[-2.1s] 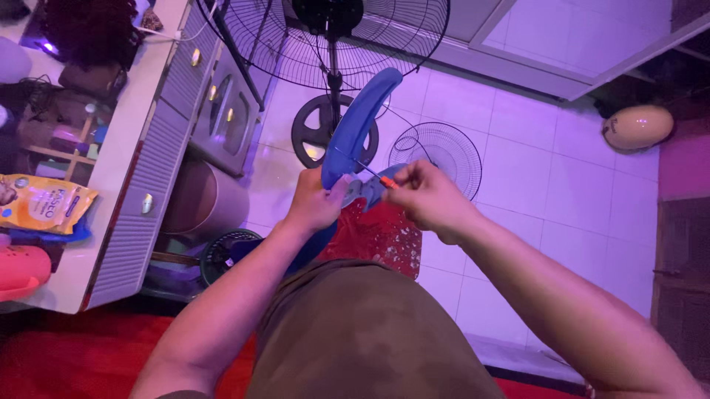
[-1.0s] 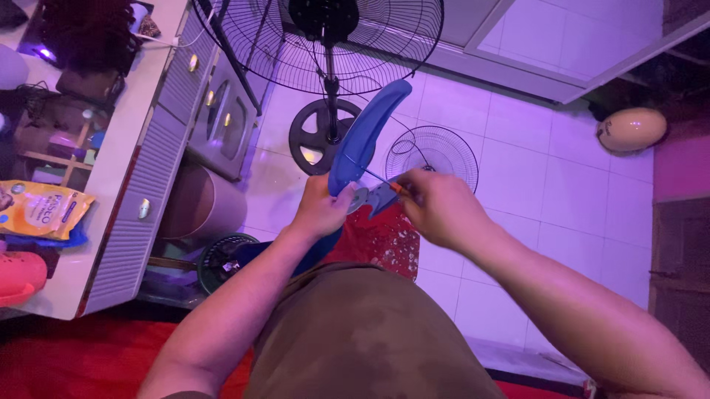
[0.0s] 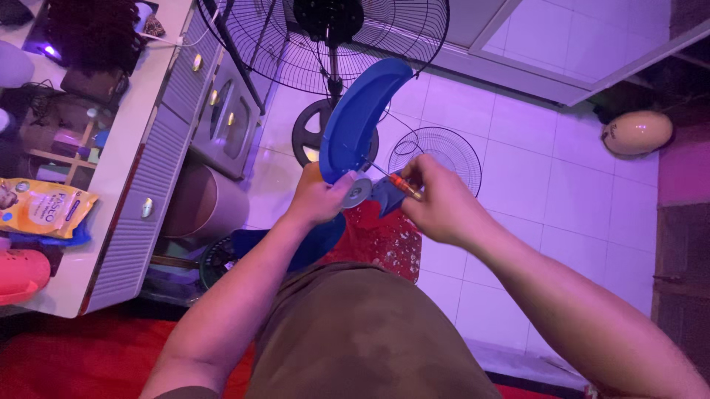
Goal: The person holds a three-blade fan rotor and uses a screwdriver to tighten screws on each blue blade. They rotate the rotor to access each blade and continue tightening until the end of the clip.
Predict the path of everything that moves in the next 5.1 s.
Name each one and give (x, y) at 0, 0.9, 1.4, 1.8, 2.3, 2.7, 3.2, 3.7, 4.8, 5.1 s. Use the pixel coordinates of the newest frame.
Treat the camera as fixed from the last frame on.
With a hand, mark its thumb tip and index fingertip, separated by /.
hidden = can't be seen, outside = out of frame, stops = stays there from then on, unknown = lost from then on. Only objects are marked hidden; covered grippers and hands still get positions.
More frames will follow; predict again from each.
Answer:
blue three-blade fan rotor: (354, 192) (354, 187) (354, 187) (353, 190) (354, 195) (352, 187) (352, 183) (332, 207) (234, 234) (232, 232)
orange-handled screwdriver: (396, 181) (393, 179) (392, 180) (390, 184) (398, 187) (390, 183) (391, 183) (374, 176) (115, 130) (103, 130)
left hand: (353, 175)/(357, 172) (353, 174)/(356, 172) (356, 174)/(359, 168) (352, 178)/(356, 172) (354, 180)/(354, 180) (353, 179)/(357, 170) (352, 175)/(359, 168) (323, 189)/(327, 177) (219, 221)/(219, 214) (216, 218)/(219, 214)
right hand: (398, 197)/(402, 177) (401, 181)/(397, 188) (403, 199)/(400, 175) (401, 182)/(392, 196) (408, 202)/(404, 182) (395, 191)/(395, 182) (404, 181)/(398, 189) (383, 177)/(371, 181) (113, 140)/(116, 134) (106, 136)/(105, 131)

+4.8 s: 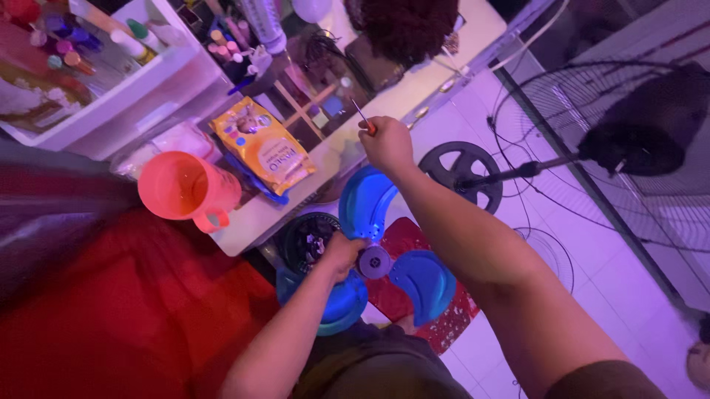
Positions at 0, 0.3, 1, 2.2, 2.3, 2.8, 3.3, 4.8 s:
blue three-blade fan rotor: (374, 262) (371, 257) (372, 255) (508, 331) (515, 339) (533, 358) (532, 356) (549, 361)
orange-handled screwdriver: (368, 125) (353, 112) (368, 108) (557, 339) (566, 350) (591, 372) (585, 369) (588, 366)
left hand: (370, 241)/(371, 234) (368, 236)/(370, 232) (368, 234)/(369, 237) (518, 318)/(526, 314) (526, 325)/(533, 321) (550, 345)/(557, 343) (549, 343)/(555, 341) (562, 348)/(565, 345)
right hand: (362, 134)/(364, 127) (352, 118)/(352, 113) (361, 113)/(365, 109) (543, 328)/(551, 325) (554, 340)/(560, 336) (575, 358)/(587, 362) (574, 357)/(583, 357) (580, 358)/(588, 360)

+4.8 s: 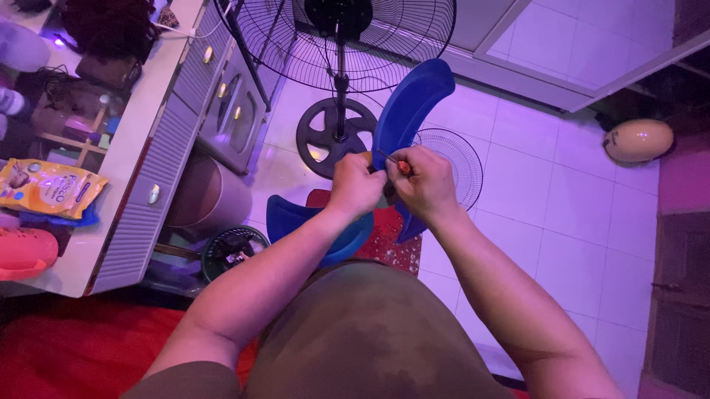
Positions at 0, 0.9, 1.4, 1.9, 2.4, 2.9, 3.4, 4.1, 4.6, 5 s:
orange-handled screwdriver: (401, 165) (419, 175) (417, 172) (411, 175) (412, 179) (408, 185) (409, 177) stops
left hand: (385, 168)/(391, 165) (378, 165)/(383, 166) (380, 164)/(384, 171) (378, 160)/(371, 173) (376, 161)/(377, 161) (375, 166)/(381, 156) (376, 161)/(380, 154) (374, 165)/(367, 178) (374, 168)/(373, 166) (377, 165)/(374, 172)
right hand: (390, 163)/(396, 160) (435, 195)/(433, 174) (435, 189)/(423, 174) (422, 190)/(420, 178) (424, 199)/(431, 181) (419, 185)/(416, 196) (413, 190)/(421, 188) (418, 191)/(425, 180) (418, 184)/(418, 185) (418, 196)/(426, 188)

